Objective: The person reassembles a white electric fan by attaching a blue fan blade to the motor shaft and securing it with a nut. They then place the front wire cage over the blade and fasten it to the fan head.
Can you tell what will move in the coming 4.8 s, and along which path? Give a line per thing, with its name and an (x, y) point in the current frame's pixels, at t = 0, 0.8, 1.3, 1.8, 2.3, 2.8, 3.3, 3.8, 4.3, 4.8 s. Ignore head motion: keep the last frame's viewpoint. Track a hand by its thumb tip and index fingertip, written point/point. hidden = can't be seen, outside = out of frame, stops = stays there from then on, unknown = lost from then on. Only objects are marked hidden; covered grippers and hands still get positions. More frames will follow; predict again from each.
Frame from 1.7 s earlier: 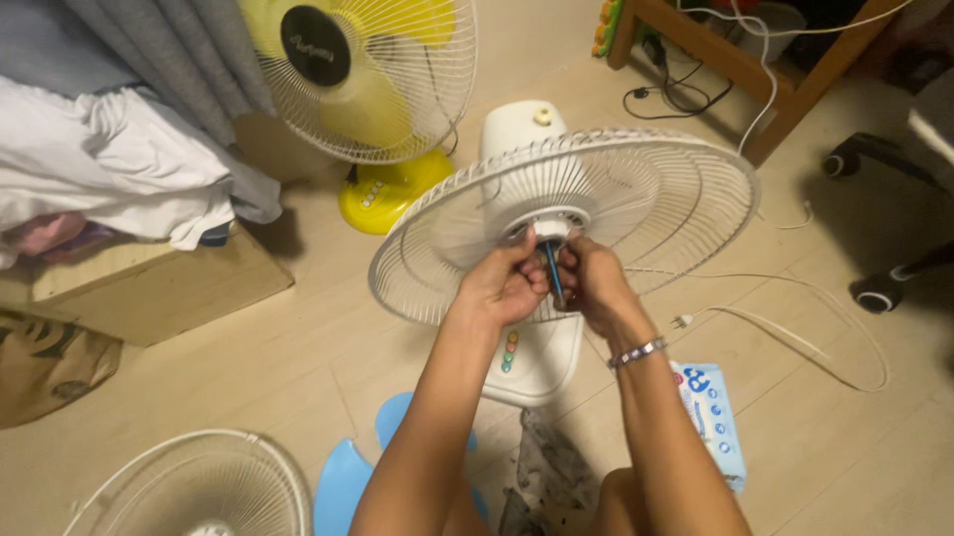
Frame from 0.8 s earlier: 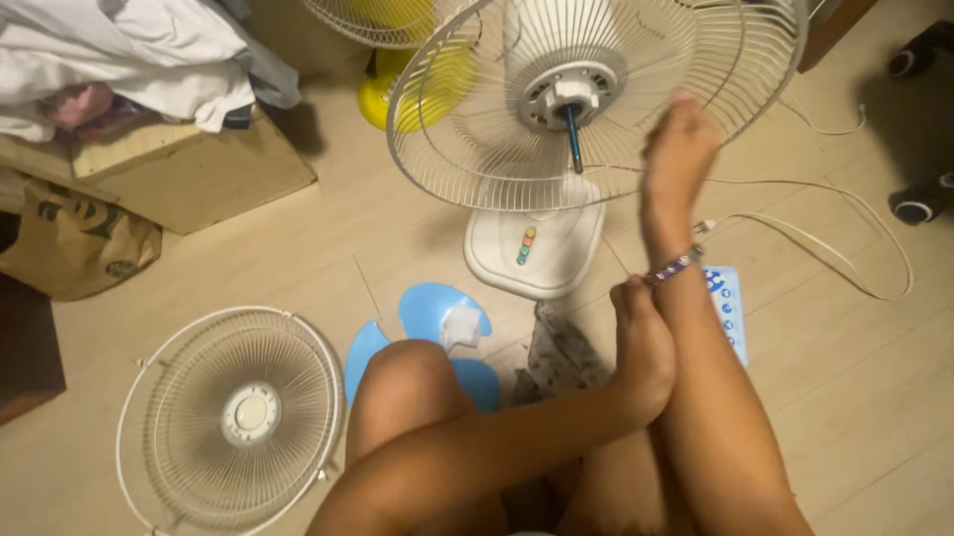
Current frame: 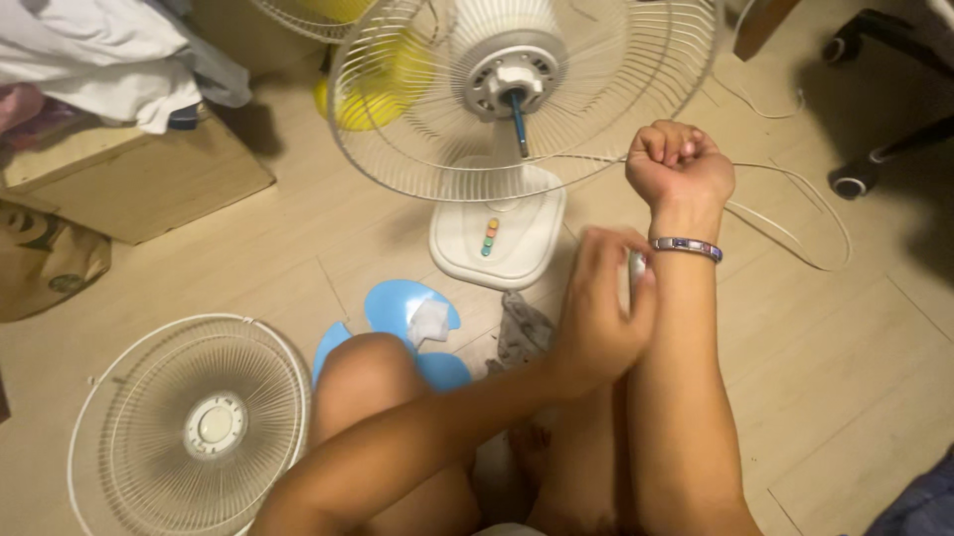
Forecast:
blue fan blade: (408, 328) (408, 328) (408, 328) (408, 328) (408, 328) (287, 376) (312, 384) (192, 420) (389, 304) (405, 317)
crumpled white wipe: (429, 320) (429, 320) (429, 320) (429, 320) (413, 337) (392, 322) (429, 288) hidden hidden hidden
left hand: (642, 273)/(632, 248) (672, 344)/(684, 323) (597, 410)/(613, 383) (250, 345)/(241, 325) (347, 462)/(363, 470) (389, 412)/(390, 404) (380, 439)/(371, 406) (312, 443)/(308, 410) (280, 339)/(286, 306) (275, 306)/(289, 288)
right hand: (691, 130)/(697, 151) (725, 140)/(729, 156) (660, 95)/(654, 118) (329, 305)/(340, 291) (429, 345)/(401, 332) (400, 322)/(397, 301) (434, 289)/(435, 277) (433, 271)/(435, 274) (490, 220)/(442, 252) (473, 274)/(453, 266)

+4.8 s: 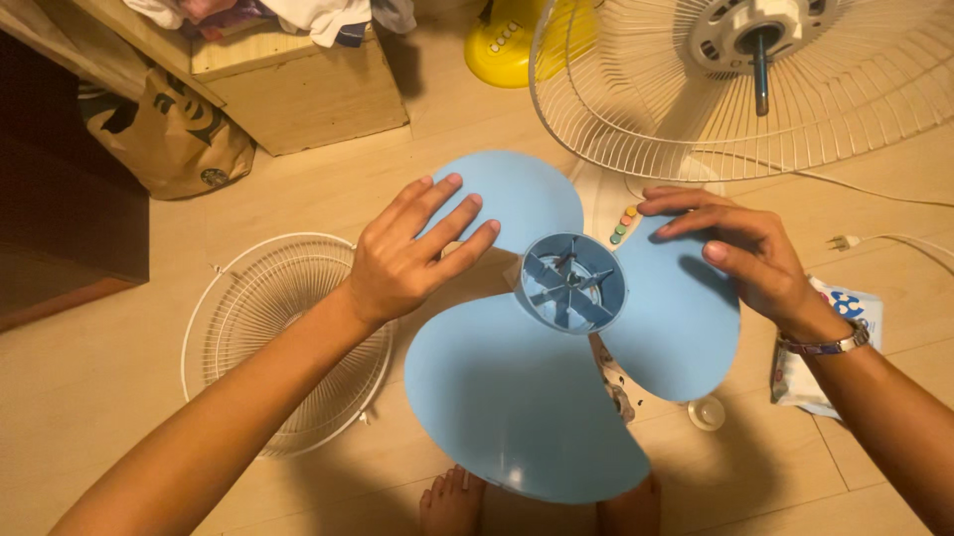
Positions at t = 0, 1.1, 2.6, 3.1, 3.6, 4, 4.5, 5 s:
blue fan blade: (571, 286) (682, 228) (820, 152) (948, 180) (934, 185) (949, 185) outside (945, 201)
white electric fan: (745, 45) (745, 45) (747, 48) (801, 95) (790, 87) (787, 83) stops
left hand: (468, 238)/(494, 221) (558, 199)/(589, 165) (568, 116)/(578, 43) (686, 252)/(691, 166) (681, 243)/(684, 157) (680, 239)/(681, 155) (677, 241)/(676, 150) (675, 237)/(673, 146)
right hand: (707, 256)/(665, 241) (724, 265)/(681, 255) (807, 192)/(786, 151) (947, 230)/outside (932, 222)/(927, 183) (897, 232)/(914, 203) (914, 204)/(937, 153) (922, 240)/outside

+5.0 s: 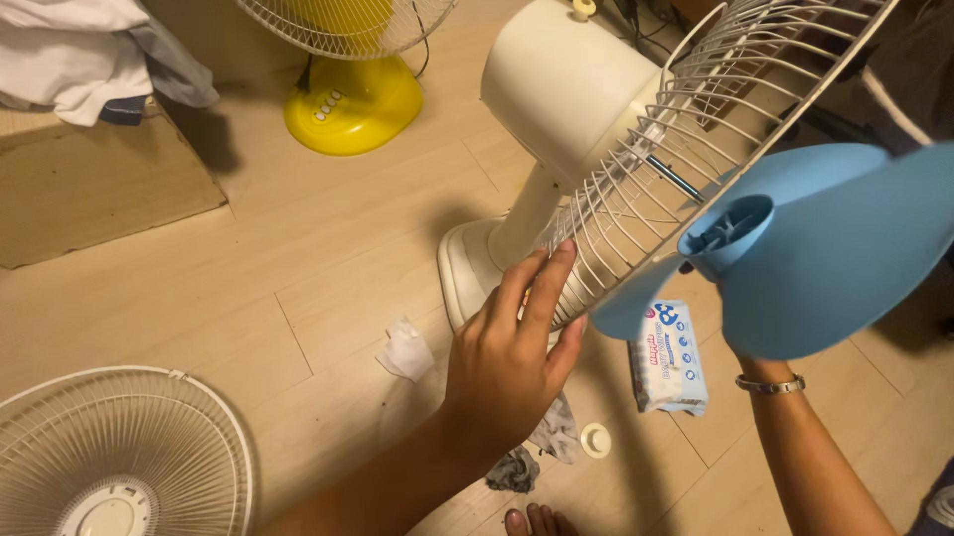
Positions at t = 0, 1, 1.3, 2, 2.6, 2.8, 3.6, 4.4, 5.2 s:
blue fan blade: (733, 240) (737, 212) (727, 206) (720, 207) (711, 205) (702, 204) (722, 201) (710, 203) (730, 218)
white electric fan: (611, 152) (618, 149) (612, 137) (595, 138) (589, 130) (587, 133) (603, 142) stops
left hand: (580, 325)/(565, 246) (583, 326)/(572, 241) (564, 323)/(562, 244) (545, 312)/(541, 204) (548, 311)/(544, 203) (542, 312)/(539, 206) (571, 316)/(567, 210) (581, 321)/(573, 217) (580, 320)/(571, 217)
right hand: (730, 273)/(749, 222) (714, 257)/(772, 190) (698, 263)/(775, 184) (676, 252)/(744, 178) (683, 255)/(752, 180) (680, 250)/(745, 173) (684, 250)/(755, 159) (684, 245)/(729, 178) (706, 257)/(763, 195)

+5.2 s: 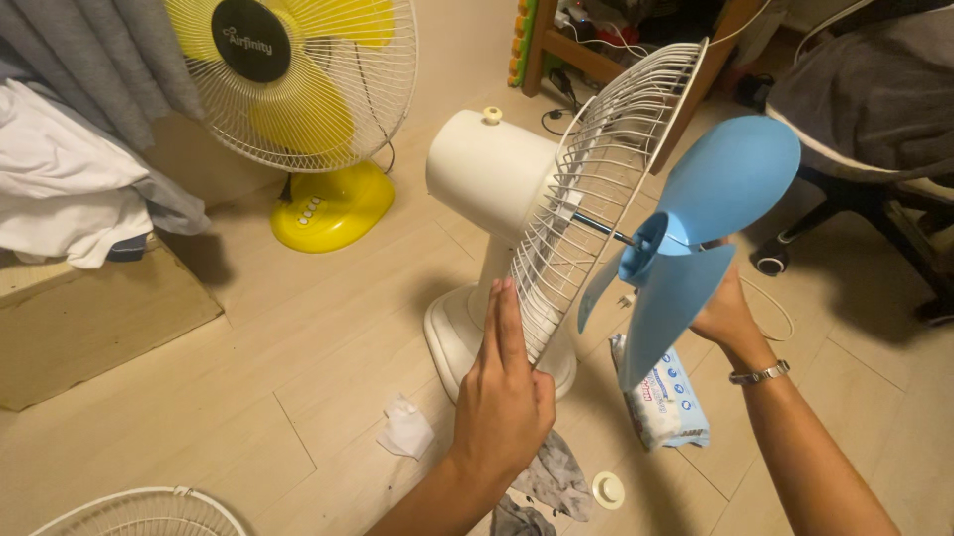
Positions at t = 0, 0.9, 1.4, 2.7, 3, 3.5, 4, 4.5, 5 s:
blue fan blade: (656, 255) (656, 240) (648, 237) (658, 214) (657, 212) (653, 206) (622, 230) (632, 227) (631, 205)
white electric fan: (537, 211) (550, 212) (557, 212) (577, 207) (576, 210) (565, 207) (538, 216) (531, 207) (531, 207)
left hand: (532, 367)/(500, 281) (536, 375)/(501, 283) (534, 377)/(503, 281) (551, 370)/(513, 282) (550, 374)/(512, 285) (616, 438)/(616, 374) (592, 375)/(535, 359) (572, 353)/(562, 309) (600, 327)/(588, 268)
right hand: (646, 291)/(676, 230) (631, 291)/(669, 214) (632, 275)/(659, 223) (694, 219)/(681, 225) (653, 268)/(671, 236) (664, 259)/(660, 234) (640, 248)/(633, 266) (649, 253)/(651, 243) (656, 263)/(662, 251)

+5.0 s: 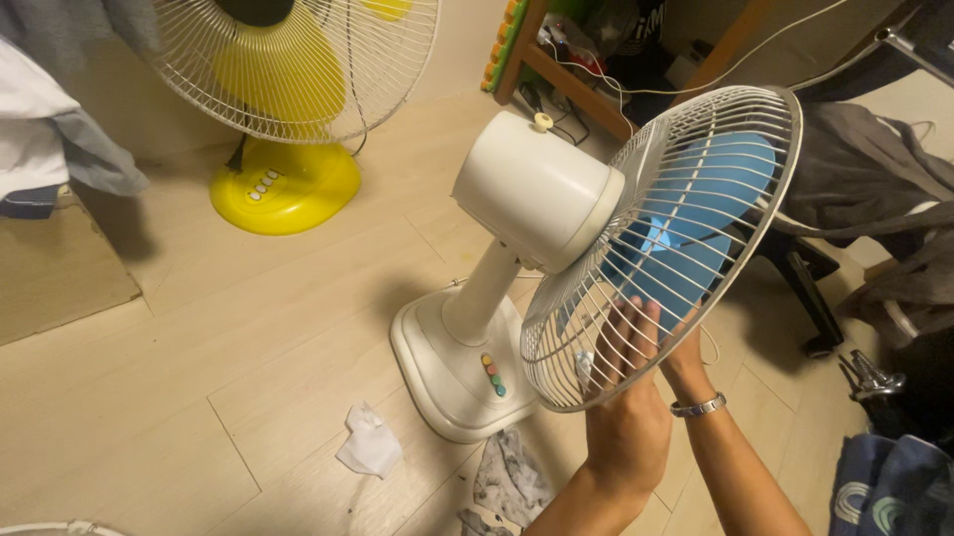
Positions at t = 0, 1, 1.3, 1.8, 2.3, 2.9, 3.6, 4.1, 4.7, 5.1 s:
blue fan blade: (657, 241) (664, 253) (666, 242) (664, 251) (654, 247) (650, 251) (644, 250) (644, 243) (643, 239) (634, 250)
white electric fan: (569, 226) (576, 239) (576, 237) (577, 238) (570, 235) (543, 238) (542, 231) (557, 225) (547, 227) (520, 236)
left hand: (643, 363)/(643, 303) (639, 364)/(602, 262) (636, 369)/(601, 266) (638, 380)/(616, 268) (692, 441)/(677, 383) (648, 332)/(622, 283) (591, 249)/(584, 250) (600, 231)/(577, 230) (601, 245)/(590, 243) (581, 245)/(581, 251)
right hand: (656, 298)/(659, 286) (638, 317)/(662, 272) (657, 310)/(659, 288) (649, 292)/(643, 270) (644, 295)/(646, 281) (621, 292)/(656, 224) (619, 289)/(654, 232) (627, 284)/(646, 239) (620, 281)/(641, 231) (615, 293)/(643, 229)

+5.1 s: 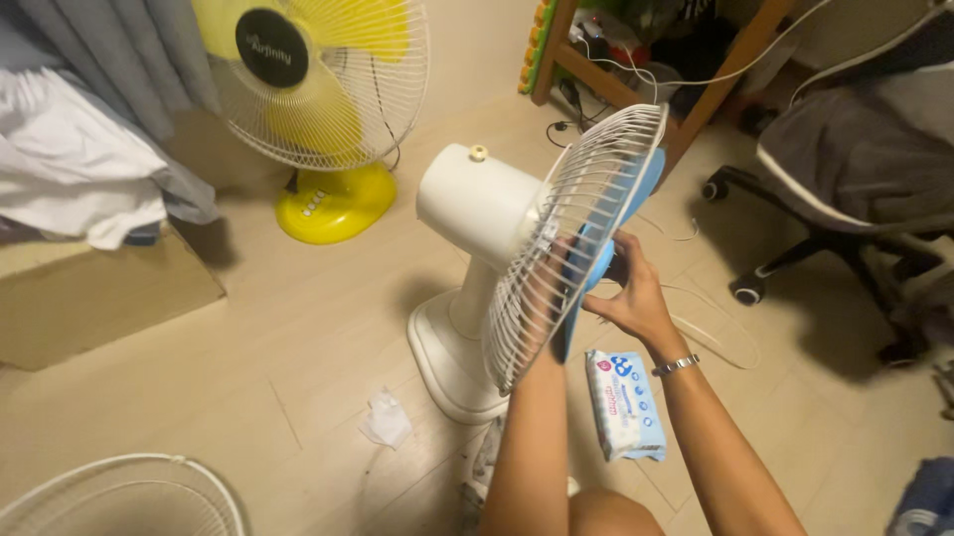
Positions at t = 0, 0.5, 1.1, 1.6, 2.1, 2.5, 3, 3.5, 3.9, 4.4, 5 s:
blue fan blade: (596, 256) (595, 260) (591, 261) (600, 258) (592, 259) (597, 256) (626, 270) (626, 270) (634, 271) (624, 265) (621, 270)
white electric fan: (514, 241) (500, 245) (496, 245) (500, 232) (497, 238) (539, 241) (539, 241) (507, 249) stops
left hand: (561, 250)/(569, 255) (564, 246)/(574, 254) (563, 250)/(571, 257) (560, 245)/(566, 252) (552, 246)/(559, 249) (571, 279)/(571, 276) (554, 388)/(522, 369) (538, 397)/(478, 297) (535, 402)/(493, 301) (555, 410)/(505, 310) (553, 410)/(502, 310)
right hand: (578, 297)/(607, 235) (579, 298)/(608, 235) (577, 301)/(608, 237) (587, 296)/(615, 238) (583, 296)/(610, 240) (582, 291)/(606, 234) (611, 297)/(618, 276) (613, 313)/(620, 300) (616, 310)/(621, 303) (608, 304)/(612, 304) (611, 298)/(614, 307)

